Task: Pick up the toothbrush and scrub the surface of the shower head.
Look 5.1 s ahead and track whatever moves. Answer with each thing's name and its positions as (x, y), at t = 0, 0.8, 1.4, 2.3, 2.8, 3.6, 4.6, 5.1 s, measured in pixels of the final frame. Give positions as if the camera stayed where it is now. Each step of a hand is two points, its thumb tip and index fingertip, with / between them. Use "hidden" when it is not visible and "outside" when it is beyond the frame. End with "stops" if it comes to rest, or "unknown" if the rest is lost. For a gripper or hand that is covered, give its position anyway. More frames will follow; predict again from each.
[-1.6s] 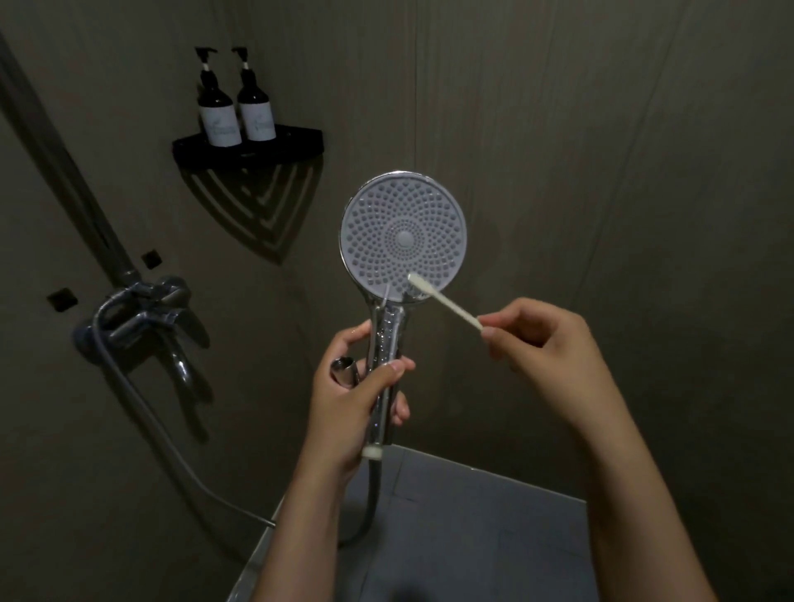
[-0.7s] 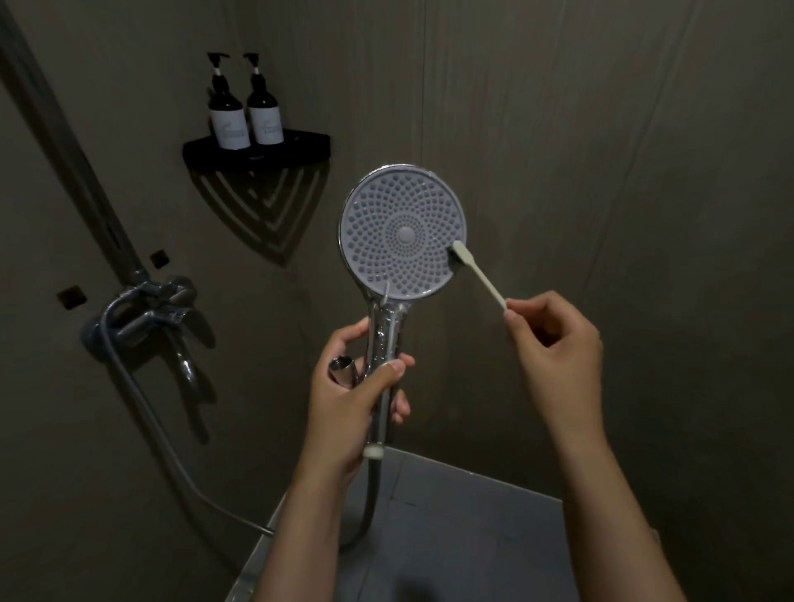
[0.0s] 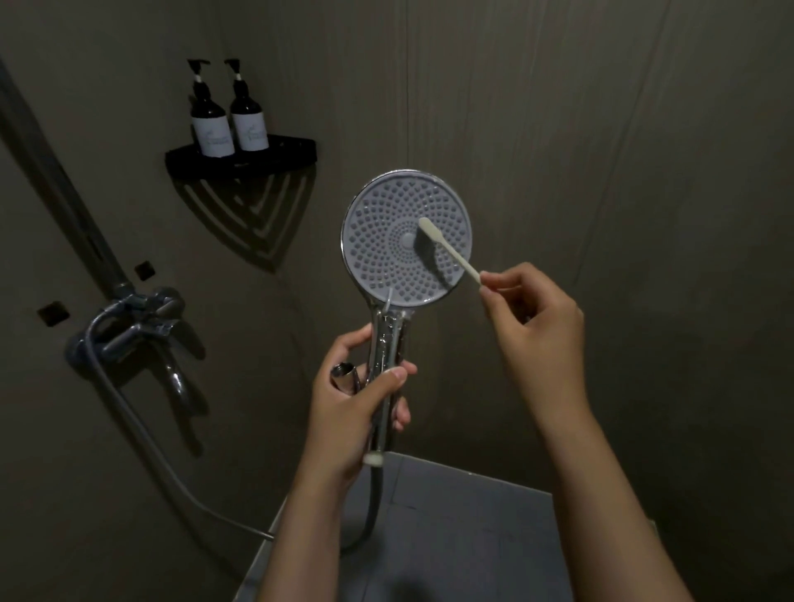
chrome handheld shower head with hose: (398, 276) (410, 282) (422, 292) (406, 286) (405, 281) (412, 287) (393, 283) (345, 301)
white toothbrush with dark bristles: (455, 254) (464, 240) (427, 239) (458, 268) (428, 287) (435, 287) (445, 274) (399, 363)
left hand: (403, 372)/(383, 326) (413, 378)/(395, 333) (421, 387)/(404, 341) (414, 375)/(391, 333) (415, 371)/(391, 329) (422, 374)/(401, 334) (408, 361)/(389, 332) (370, 361)/(351, 339)
right hand: (486, 288)/(482, 288) (489, 280)/(485, 275) (456, 271)/(453, 267) (480, 301)/(478, 304) (456, 315)/(455, 318) (462, 318)/(460, 322) (465, 306)/(465, 312) (428, 384)/(428, 388)

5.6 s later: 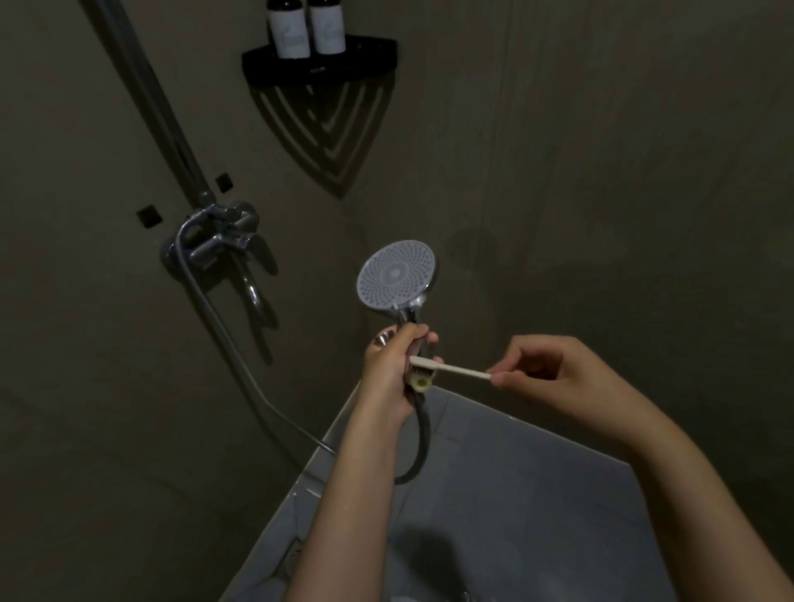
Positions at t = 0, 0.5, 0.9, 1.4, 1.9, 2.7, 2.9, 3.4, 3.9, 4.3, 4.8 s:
chrome handheld shower head with hose: (401, 293) (400, 293) (393, 296) (376, 300) (370, 297) (419, 323) (414, 304) (410, 293) (401, 293) (402, 284) (396, 272)
white toothbrush with dark bristles: (459, 370) (476, 364) (481, 350) (466, 364) (470, 361) (486, 328) (473, 342) (486, 346) (509, 332) (501, 330) (486, 338)
left hand: (429, 329)/(425, 330) (430, 328)/(427, 332) (427, 321)/(428, 323) (412, 304)/(419, 303) (404, 301)/(409, 302) (423, 302)/(444, 300) (416, 300)/(443, 288) (416, 293)/(439, 272) (407, 287)/(436, 275) (391, 281)/(426, 277) (369, 285)/(402, 300)
right hand: (489, 380)/(492, 388) (506, 377)/(510, 382) (511, 367)/(515, 375) (495, 380)/(505, 391) (501, 375)/(509, 383) (514, 349)/(517, 359) (502, 362)/(509, 372) (514, 365)/(522, 373) (532, 354)/(535, 361) (530, 352)/(530, 360) (520, 355)/(521, 363)

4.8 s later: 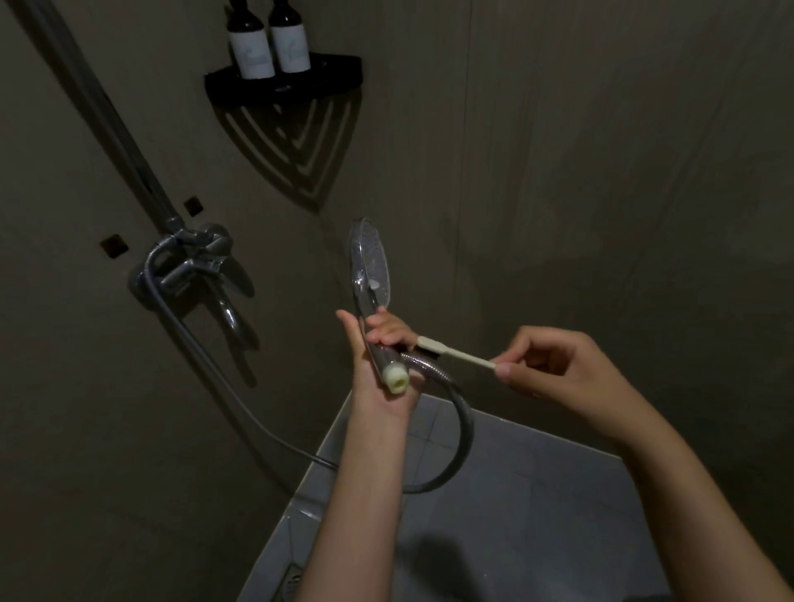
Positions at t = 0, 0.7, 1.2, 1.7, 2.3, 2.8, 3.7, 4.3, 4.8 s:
chrome handheld shower head with hose: (370, 292) hidden hidden (406, 326) (373, 332) (367, 315) (376, 342) (344, 305) (361, 290)
white toothbrush with dark bristles: (462, 355) (446, 370) (456, 369) (475, 336) (492, 328) (463, 365) (458, 362) (466, 368) (500, 381)
right hand: (496, 371)/(498, 379) (477, 377)/(484, 388) (487, 377)/(501, 386) (507, 354)/(513, 363) (527, 347)/(528, 354) (498, 374)/(505, 378) (486, 371)/(498, 367) (499, 370)/(506, 367) (531, 385)/(532, 379)

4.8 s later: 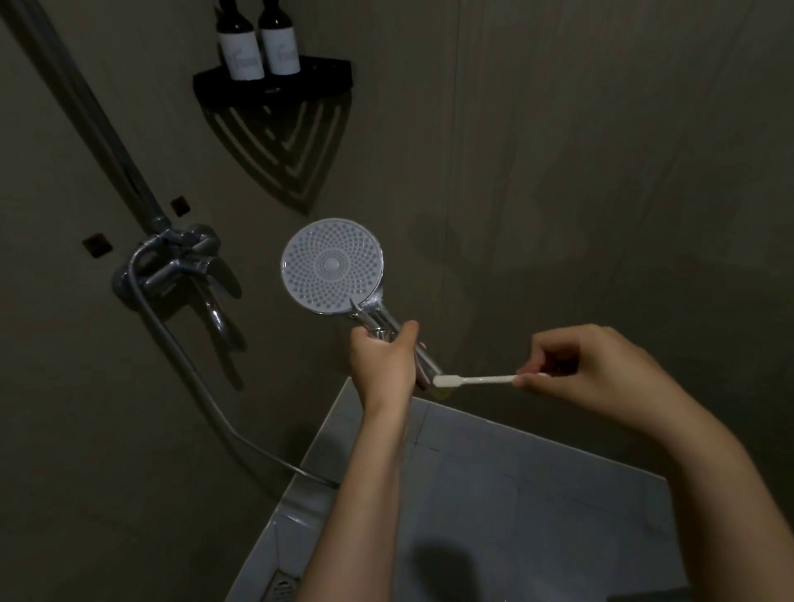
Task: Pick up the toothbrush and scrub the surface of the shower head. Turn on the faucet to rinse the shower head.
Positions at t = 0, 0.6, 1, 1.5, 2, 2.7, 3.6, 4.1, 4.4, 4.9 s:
chrome handheld shower head with hose: (350, 290) (351, 289) (345, 281) (345, 278) (305, 335) (254, 389) (256, 387) (253, 376) stops
white toothbrush with dark bristles: (485, 380) (473, 386) (475, 322) (441, 311) (365, 329) (271, 351) (253, 310) stops
left hand: (413, 322)/(393, 328) (412, 327)/(392, 330) (405, 324)/(385, 326) (404, 333)/(381, 339) (358, 386)/(339, 388) (288, 426)/(278, 422) (277, 417)/(269, 412) (276, 402)/(268, 395) stops
right hand: (514, 383)/(516, 377) (503, 389)/(503, 385) (501, 341)/(500, 350) (465, 331)/(457, 353) (386, 345)/(378, 365) (279, 368)/(267, 376) (251, 303)/(238, 299) (254, 304)/(246, 298) stops

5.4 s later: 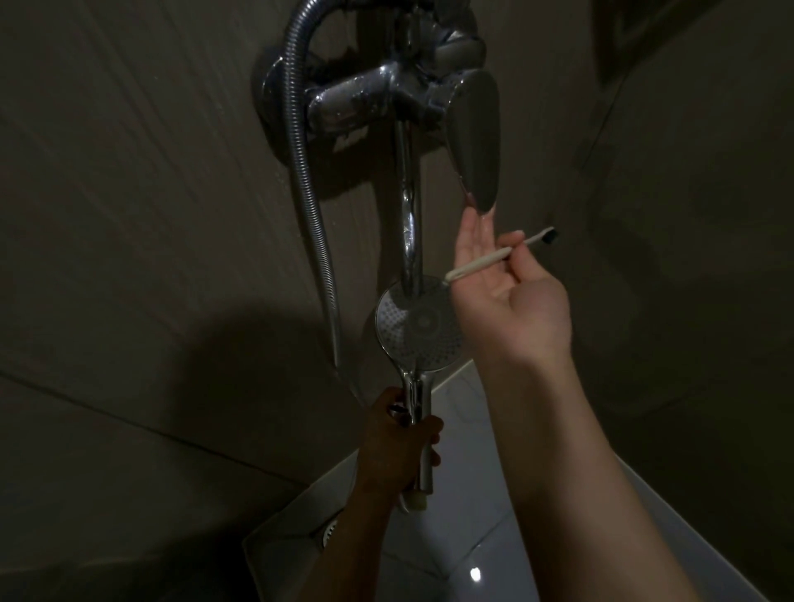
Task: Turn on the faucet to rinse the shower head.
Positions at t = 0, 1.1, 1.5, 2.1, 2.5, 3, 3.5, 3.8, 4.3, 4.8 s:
chrome handheld shower head with hose: (419, 350) (429, 368) (422, 380) (385, 371) (379, 359) (412, 323) (441, 340) (427, 369) (382, 371) (414, 342)
white toothbrush with dark bristles: (500, 254) (506, 387) (496, 418) (482, 425) (477, 425) (494, 424) (497, 431) (491, 430) (472, 443) (487, 425)
left hand: (435, 421)/(426, 401) (434, 440)/(422, 423) (419, 454)/(409, 429) (392, 451)/(379, 431) (393, 433)/(379, 417) (416, 392)/(403, 376) (436, 408)/(427, 393) (423, 444)/(416, 420) (391, 448)/(379, 428) (420, 411)/(409, 396)
right hand: (508, 243)/(510, 226) (506, 369)/(504, 351) (492, 403)/(481, 389) (483, 409)/(470, 396) (478, 407)/(463, 394) (494, 405)/(480, 395) (497, 415)/(483, 404) (492, 413)/(475, 403) (476, 421)/(459, 414) (487, 405)/(474, 400)

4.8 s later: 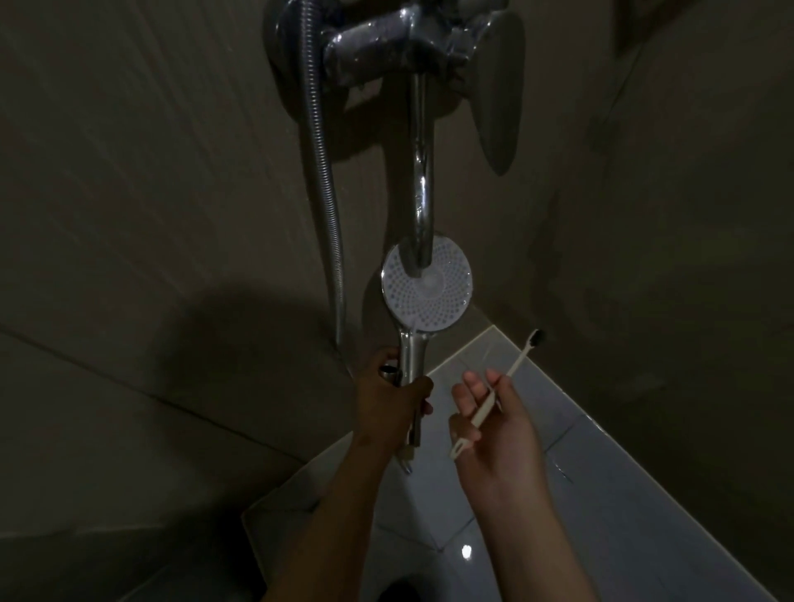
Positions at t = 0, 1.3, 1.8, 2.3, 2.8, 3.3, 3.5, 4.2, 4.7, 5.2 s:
chrome handheld shower head with hose: (421, 313) (397, 346) (406, 340) (404, 335) (405, 328) (414, 333) (423, 327) (432, 326) (433, 334) (433, 341)
white toothbrush with dark bristles: (495, 393) (452, 295) (436, 318) (460, 340) (458, 346) (447, 347) (432, 348) (454, 314) (456, 306) (452, 299)
left hand: (426, 382)/(415, 366) (401, 413)/(397, 396) (409, 404)/(407, 396) (409, 397)/(407, 389) (408, 389)/(406, 382) (415, 394)/(414, 392) (422, 393)/(423, 391) (424, 392)/(425, 382) (422, 398)/(423, 388) (421, 409)/(421, 398)
right hand: (495, 374)/(483, 368) (473, 314)/(460, 308) (460, 347)/(451, 335) (479, 371)/(467, 364) (474, 378)/(462, 369) (467, 378)/(456, 369) (455, 381)/(442, 371) (473, 347)/(460, 335) (475, 335)/(462, 325) (465, 326)/(452, 321)

